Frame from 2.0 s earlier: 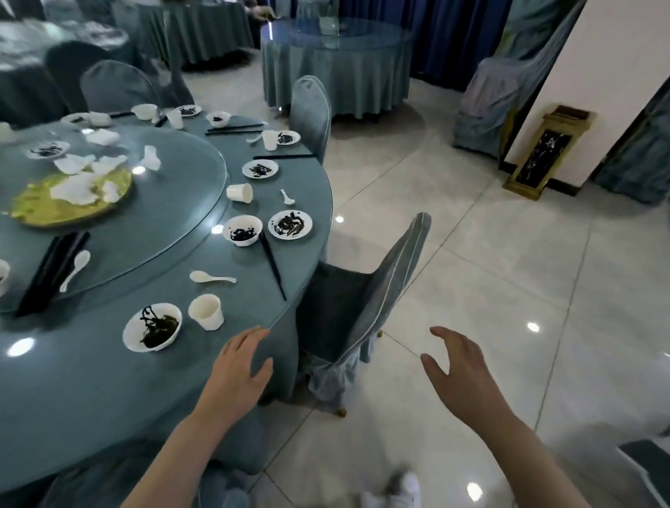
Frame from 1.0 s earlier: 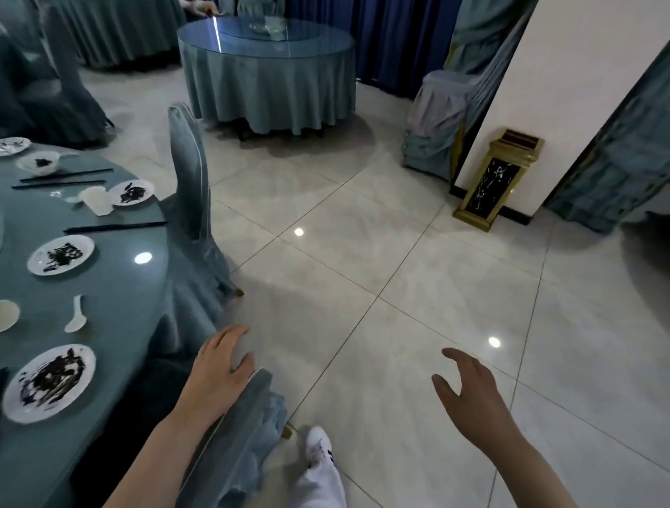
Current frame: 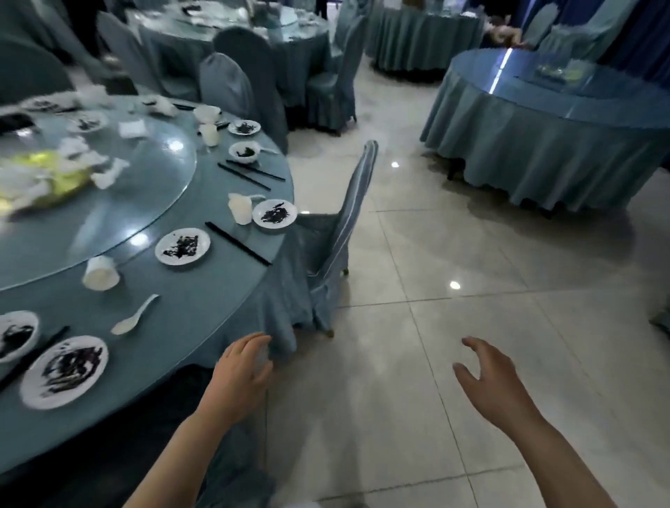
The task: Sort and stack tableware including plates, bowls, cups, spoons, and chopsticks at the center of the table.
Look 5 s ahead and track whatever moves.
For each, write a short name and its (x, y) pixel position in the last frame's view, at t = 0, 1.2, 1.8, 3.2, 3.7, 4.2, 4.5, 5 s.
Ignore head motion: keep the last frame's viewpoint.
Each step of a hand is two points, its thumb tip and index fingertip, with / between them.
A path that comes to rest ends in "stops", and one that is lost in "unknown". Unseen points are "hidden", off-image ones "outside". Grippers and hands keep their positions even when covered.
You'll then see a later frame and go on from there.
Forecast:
white plate with dark sauce smears: (64, 372) (64, 372) (86, 359) (197, 269) hidden hidden hidden hidden
white plate with green scraps: (182, 246) (182, 246) (183, 245) (193, 267) (206, 261) (206, 263) (207, 265) (205, 259)
white plate with dark leftovers: (274, 214) (274, 214) (274, 214) (274, 214) (274, 214) (278, 204) (276, 201) (231, 192)
left hand: (270, 364)/(267, 340) (75, 388)/(44, 395) (70, 393)/(59, 392) (171, 285)/(168, 281) (185, 271)/(181, 267) (185, 273)/(182, 269) (188, 276)/(183, 270) (188, 272)/(186, 264)
right hand: (456, 364)/(464, 342) (208, 252)/(209, 241) (202, 243)/(210, 241) (214, 248)/(215, 252) (270, 225)/(267, 225) (283, 225)/(281, 230) (285, 218)/(281, 222) (255, 209)/(253, 213)

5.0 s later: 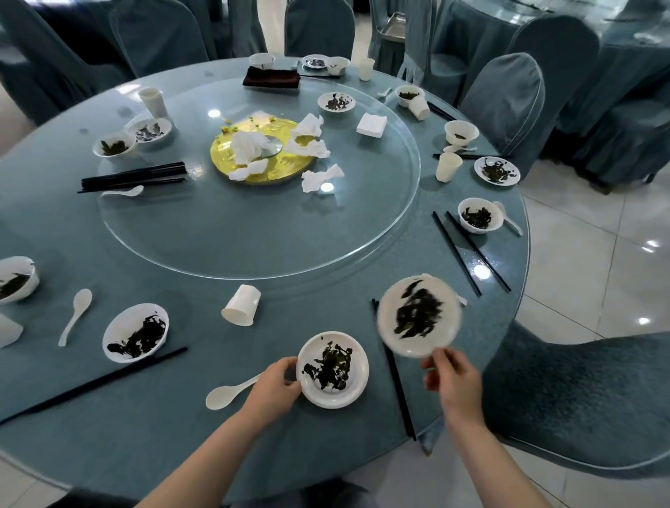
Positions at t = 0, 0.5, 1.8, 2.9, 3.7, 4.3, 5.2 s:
white plate with dark leftovers: (419, 315) (333, 370) (334, 362) stops
white cup: (242, 306) (242, 306) (272, 312) (288, 346) (317, 305) stops
white cup: (426, 317) (426, 317) (353, 326) (313, 338) (321, 300) (325, 308) (325, 308)
left hand: (304, 381)/(309, 366) (289, 402)/(304, 369) (270, 311)/(267, 301) (291, 330)/(307, 342) (239, 363)/(229, 349) (165, 401)/(155, 389) outside
right hand: (436, 352)/(428, 358) (363, 379)/(372, 394) (348, 337)/(364, 305) (302, 363)/(301, 312) (313, 309)/(315, 275) (273, 322)/(276, 294) (160, 315)/(159, 317)

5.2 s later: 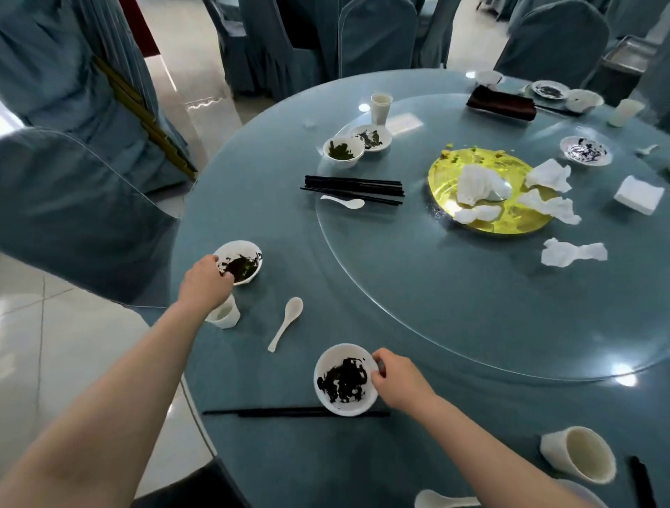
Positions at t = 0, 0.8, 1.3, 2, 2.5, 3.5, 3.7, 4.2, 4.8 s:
white bowl with dark scraps: (347, 379) (398, 368) (405, 393) (419, 402) (438, 409) (436, 400) stops
white bowl with dark greens: (238, 263) (294, 262) (375, 391) (419, 407) (438, 414) hidden hidden hidden hidden
white soup spoon: (287, 322) (287, 322) (287, 322) (287, 322) (287, 322) (291, 318) (299, 326) (382, 362) (494, 391)
white soup spoon: (444, 500) (444, 500) (444, 500) (444, 500) (444, 500) (437, 494) (421, 471) (409, 372) (495, 391)
left hand: (224, 276)/(215, 264) (268, 254)/(265, 259) (360, 379)/(357, 385) (385, 392)/(390, 390) (414, 426)/(414, 391) (283, 342)/(276, 334) (286, 341)/(283, 341) (379, 398)/(376, 392) (481, 445)/(488, 427)
right hand: (377, 370)/(371, 368) (428, 377)/(422, 370) (435, 406)/(434, 403) (456, 410)/(449, 406) (475, 407)/(471, 430) (464, 489)/(463, 490) (451, 481)/(453, 486) (415, 407)/(418, 414) (494, 430)/(495, 437)

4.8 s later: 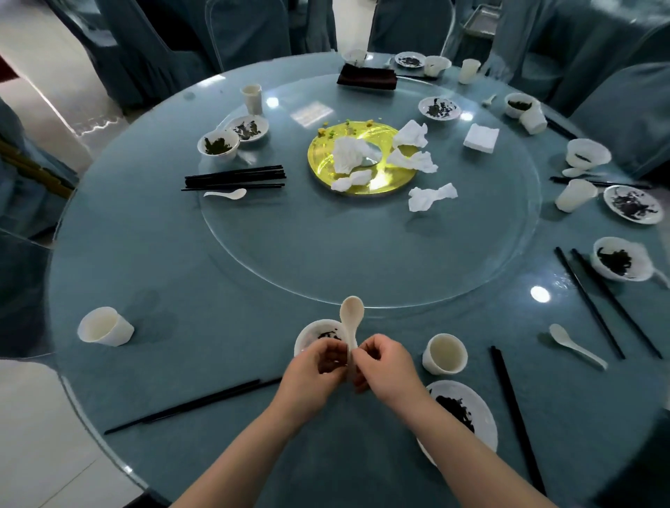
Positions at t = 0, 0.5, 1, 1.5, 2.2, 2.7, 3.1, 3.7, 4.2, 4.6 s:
white cup: (105, 327) (105, 327) (105, 327) (105, 327) (105, 327) (105, 327) (105, 327) (105, 329) (170, 303) (337, 307)
white soup spoon: (351, 323) (419, 324) (426, 326) (414, 327) (370, 336) (376, 353) (377, 374) (386, 380) stops
white soup spoon: (352, 323) (419, 324) (426, 326) (414, 327) (370, 336) (376, 353) (377, 374) (386, 380) stops
white soup spoon: (576, 345) (576, 345) (561, 338) (532, 324) (369, 334) (377, 351) (378, 372) (372, 387) (379, 383) (379, 383)
left hand: (347, 370)/(351, 354) (413, 369)/(411, 357) (419, 364)/(419, 352) (411, 367)/(410, 355) (360, 382)/(365, 366) (319, 379)/(331, 364) (212, 370)/(205, 363) (130, 331)/(80, 342) (186, 309)/(162, 302) (350, 326)/(333, 294)
right hand: (357, 354)/(359, 361) (446, 340)/(450, 353) (577, 357)/(581, 352) (536, 339)/(538, 344) (367, 352)/(370, 357) (380, 363)/(381, 372) (381, 380)/(386, 388) (369, 353)/(374, 349) (389, 345)/(386, 334) (451, 358)/(447, 343)

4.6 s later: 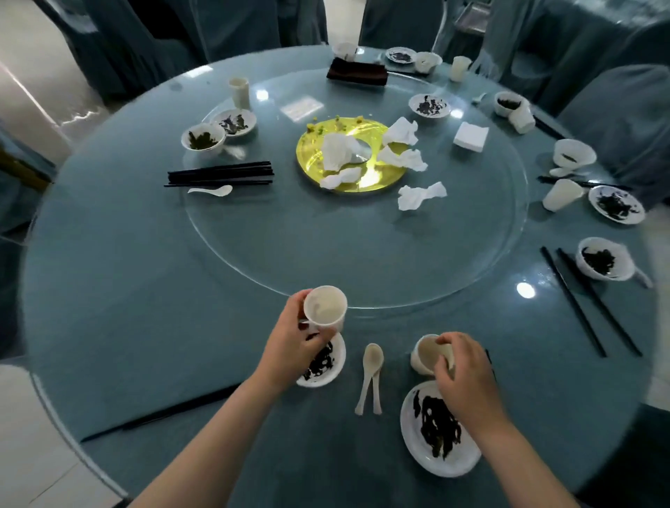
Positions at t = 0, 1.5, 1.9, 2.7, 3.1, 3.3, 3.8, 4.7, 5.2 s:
white cup: (325, 309) (441, 353) stops
pair of black chopsticks: hidden (521, 435) (475, 363) (379, 350) (378, 354) (379, 348) (323, 320) (286, 327) (291, 323)
pair of black chopsticks: (167, 411) (167, 411) (167, 411) (184, 420) (194, 426) (223, 382) (310, 360) (282, 331) (287, 326)
left hand: (338, 328)/(321, 296) (436, 355)/(418, 310) (261, 356)/(267, 332) (225, 406)/(217, 397) (226, 400)/(219, 401) (224, 384)/(223, 384) (299, 311)/(310, 307) (250, 290)/(261, 290) (288, 308)/(301, 309)
right hand: (439, 359)/(436, 345) (507, 420)/(507, 409) (469, 357)/(460, 343) (388, 367)/(376, 351) (389, 373)/(375, 358) (389, 365)/(376, 350) (336, 337)/(331, 329) (364, 361)/(345, 366) (345, 362)/(331, 366)

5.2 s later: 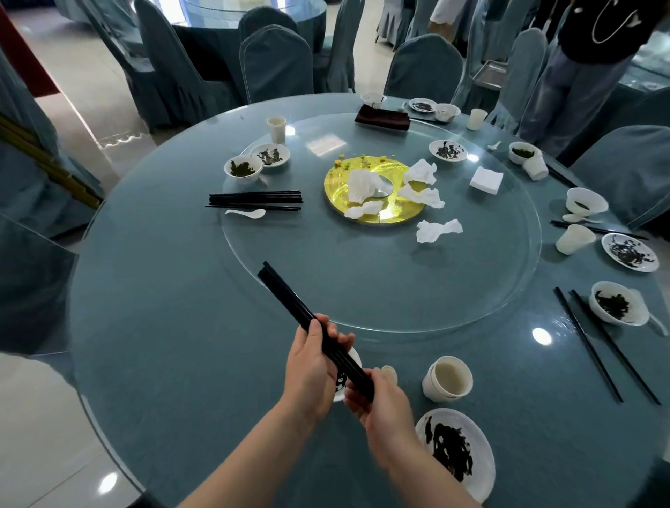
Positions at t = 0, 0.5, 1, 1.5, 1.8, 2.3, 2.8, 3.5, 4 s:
pair of black chopsticks: (319, 333) (282, 354) (271, 347) (315, 350) (322, 361) (321, 348) (345, 335) (383, 281) (386, 284)
pair of black chopsticks: (319, 333) (282, 354) (271, 347) (315, 351) (322, 362) (321, 348) (345, 336) (383, 281) (386, 284)
round glass turntable: (380, 217) (380, 217) (384, 217) (382, 213) (382, 213) (382, 213) (382, 213) (373, 210) (366, 207)
left hand: (317, 320)/(330, 320) (288, 337)/(298, 346) (282, 340)/(275, 356) (320, 363)/(309, 373) (322, 369)/(312, 378) (292, 350)/(279, 355) (293, 333)/(296, 306) (293, 327)/(291, 290) (305, 332)/(316, 301)
right hand: (365, 376)/(352, 378) (378, 337)/(381, 313) (399, 336)/(408, 323) (345, 293)/(333, 295) (344, 335)/(352, 349) (362, 348)/(374, 352) (377, 354)/(390, 358) (387, 308)/(385, 316) (389, 306)/(390, 317)

